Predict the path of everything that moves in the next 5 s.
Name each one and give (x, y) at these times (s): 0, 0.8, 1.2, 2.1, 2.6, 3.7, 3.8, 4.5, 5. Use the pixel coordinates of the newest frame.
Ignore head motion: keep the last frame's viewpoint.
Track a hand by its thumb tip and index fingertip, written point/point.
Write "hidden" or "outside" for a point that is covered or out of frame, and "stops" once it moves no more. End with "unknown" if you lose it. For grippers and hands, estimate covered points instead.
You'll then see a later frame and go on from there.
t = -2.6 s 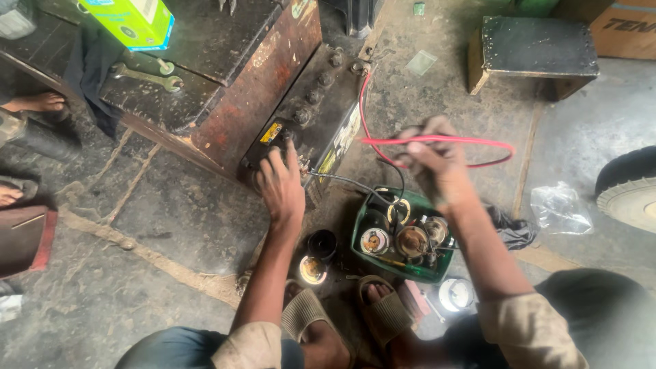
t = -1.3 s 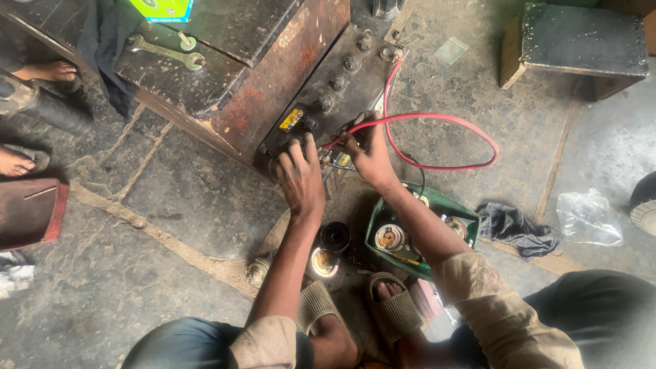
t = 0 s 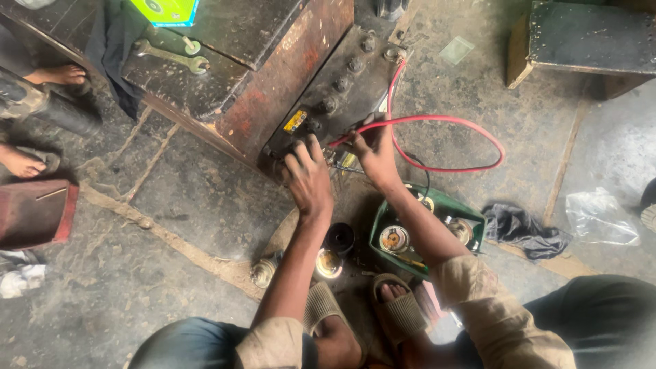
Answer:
red cable: (496, 146) (501, 146) (499, 147) (507, 145) (454, 139) stops
round metal horn body with yellow interior: hidden hidden hidden hidden (304, 165) (346, 244) (345, 249) (341, 236) (327, 236)
yellow screwdriver with green handle: (413, 263) (413, 263) (413, 263) (413, 263) (413, 263) (424, 251) (426, 258) (416, 263) (389, 279)
left hand: (317, 164)/(307, 134) (313, 166)/(308, 132) (312, 164)/(308, 131) (311, 169)/(307, 133) (297, 157)/(302, 145) (345, 240)/(316, 215) (349, 245)/(330, 216) (326, 233)/(321, 218) (307, 230)/(319, 223)
right hand: (354, 136)/(369, 117) (357, 134)/(369, 119) (353, 135)/(363, 122) (369, 136)/(380, 121) (442, 250)/(439, 249) (442, 282)/(446, 262) (442, 287)/(445, 265) (429, 293)/(438, 269) (414, 322)/(412, 291)

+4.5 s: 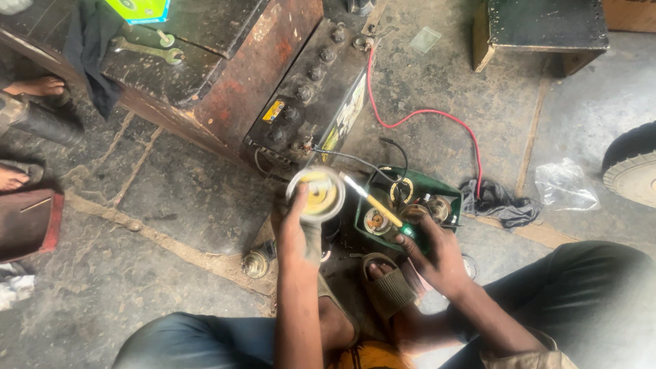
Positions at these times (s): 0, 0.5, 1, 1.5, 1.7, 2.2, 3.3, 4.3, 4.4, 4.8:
round metal horn body with yellow interior: (317, 194) (306, 201) (305, 201) (298, 201) (292, 203) (280, 205) (280, 204) (316, 202) stops
yellow screwdriver with green handle: (384, 212) (359, 223) (340, 234) (328, 225) (323, 226) (313, 229) (317, 226) (376, 210) stops
left hand: (302, 190)/(297, 181) (286, 195)/(298, 191) (285, 197)/(286, 188) (278, 204)/(273, 201) (271, 206)/(268, 203) (258, 208)/(265, 201) (261, 204)/(272, 194) (308, 197)/(325, 188) stops
right hand: (398, 238)/(405, 217) (384, 259)/(380, 233) (366, 266)/(360, 238) (366, 280)/(375, 244) (362, 272)/(373, 247) (359, 273)/(365, 258) (362, 268)/(353, 224) (405, 234)/(397, 211) (406, 232)/(395, 211) (410, 229)/(397, 208)

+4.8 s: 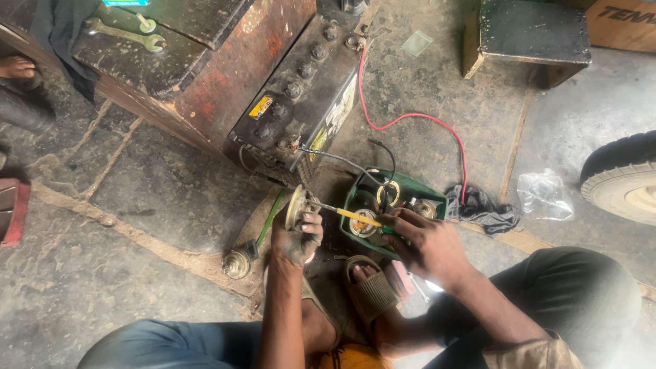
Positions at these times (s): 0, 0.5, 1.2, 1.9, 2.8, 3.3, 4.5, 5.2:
red cable: (410, 115) (410, 115) (410, 115) (410, 115) (410, 115) (410, 115) (409, 111) (410, 135)
round metal horn body with yellow interior: (297, 207) (298, 206) (301, 211) (304, 211) (296, 204) (283, 196) (304, 189) (271, 149)
yellow screwdriver with green handle: (359, 217) (360, 216) (363, 228) (366, 227) (391, 204) (477, 189) (478, 177) (477, 132)
left hand: (290, 203)/(307, 195) (293, 203)/(308, 195) (297, 203)/(311, 202) (302, 204)/(315, 201) (289, 197)/(303, 191) (289, 191)/(280, 185) (316, 187)/(306, 173) (270, 156)/(278, 140)
right hand: (392, 241)/(379, 219) (396, 239)/(384, 217) (383, 253)/(390, 230) (385, 246)/(395, 241) (410, 214)/(396, 199) (460, 183)/(469, 187) (457, 175)/(471, 188) (470, 105)/(462, 105)

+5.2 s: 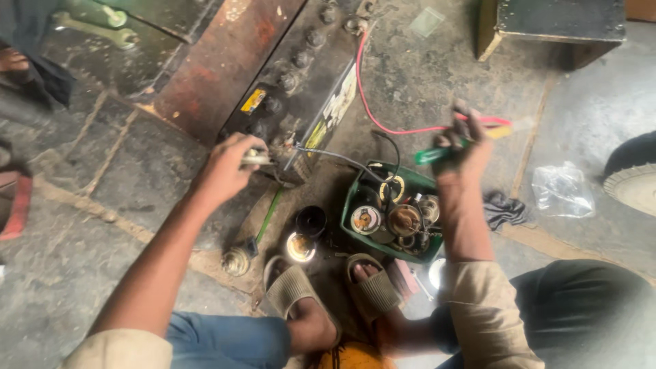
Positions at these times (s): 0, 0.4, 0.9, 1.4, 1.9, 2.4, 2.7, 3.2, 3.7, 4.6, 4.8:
red cable: (412, 132) (477, 116) (464, 125) (465, 125) (462, 128) (462, 127) (460, 125) (459, 124) (457, 124) (453, 134) (452, 133)
round metal horn body with yellow interior: (255, 158) (269, 141) stops
yellow screwdriver with green handle: (482, 136) (359, 113) (311, 115) (308, 112) (303, 117) (303, 112) (301, 113) (300, 113) (296, 114) stops
left hand: (255, 165)/(262, 148) (273, 150)/(277, 129) (270, 150)/(277, 128) (271, 151)/(278, 128) (272, 151)/(277, 129) (272, 150)/(275, 127) (271, 150)/(275, 129) (270, 150)/(274, 129) (267, 151)/(271, 129) stops
right hand: (475, 106)/(466, 106) (337, 117)/(338, 115) (298, 119)/(300, 123) (296, 118)/(303, 121) (292, 121)/(300, 124) (293, 115)/(300, 121) (292, 117)/(298, 127) (290, 117)/(297, 123) (287, 117)/(299, 121) (285, 124)/(297, 127) (282, 123)/(293, 127)

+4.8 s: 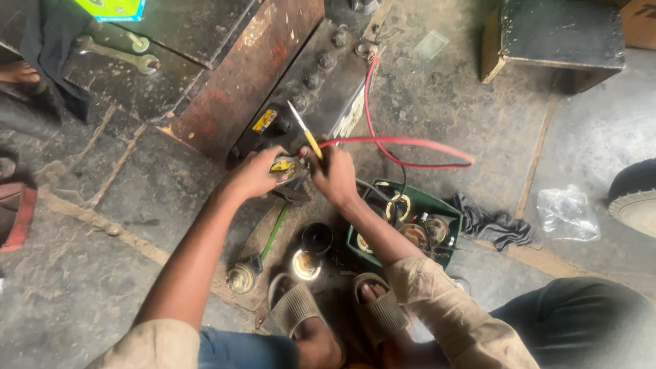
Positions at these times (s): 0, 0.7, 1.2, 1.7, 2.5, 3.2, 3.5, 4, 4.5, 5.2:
red cable: (469, 161) (425, 125) (420, 128) stops
round metal horn body with yellow interior: (285, 166) (285, 191) (306, 231) (291, 238) (312, 269) (346, 307) (345, 305) (342, 299) (340, 297) (335, 301)
yellow screwdriver with green handle: (313, 142) (489, 223) (458, 264) stops
small thin metal spanner: hidden (424, 314) (424, 314) hidden hidden (354, 300) (352, 298) (348, 295) (345, 292) (341, 293)
left hand: (287, 176)/(286, 156) (287, 202)/(283, 177) (313, 238)/(299, 202) (301, 229)/(298, 214) (297, 243)/(315, 247) (324, 300)/(332, 283) (330, 298)/(333, 283) (333, 292)/(333, 281) (319, 286)/(327, 279) (306, 279)/(328, 284)
right hand: (302, 148)/(312, 152) (481, 210)/(474, 213) (445, 274)/(459, 274) (407, 309)/(411, 295) (371, 291)/(367, 280) (359, 328)/(351, 299) (355, 315)/(348, 295) (352, 312)/(344, 289) (347, 339)/(338, 291) (354, 327)/(334, 287)

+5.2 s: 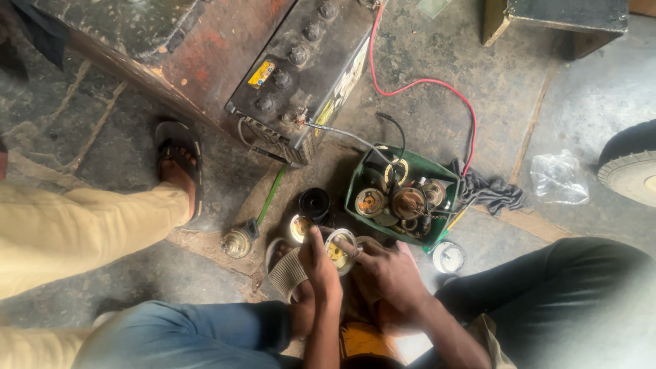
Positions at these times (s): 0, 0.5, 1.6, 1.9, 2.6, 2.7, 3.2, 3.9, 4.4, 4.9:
small thin metal spanner: (344, 244) (336, 247) (335, 248) (334, 249) (340, 248) (344, 254) (354, 244) (346, 260) stops
left hand: (310, 229)/(332, 235) (299, 233)/(313, 231) (314, 234)/(325, 237) (313, 236)/(322, 237) (303, 242)/(313, 233) (308, 241)/(320, 237) (320, 236)/(330, 235) (312, 236)/(336, 237) (309, 240)/(332, 234) (305, 233)/(333, 228)
right hand: (360, 274)/(340, 236) (354, 267)/(344, 233) (358, 280)/(341, 237) (352, 281)/(343, 237) (373, 284)/(356, 243) (365, 282)/(352, 251) (364, 257)/(357, 250) (355, 269)/(347, 267) (348, 282)/(340, 282) (355, 261)/(346, 255)

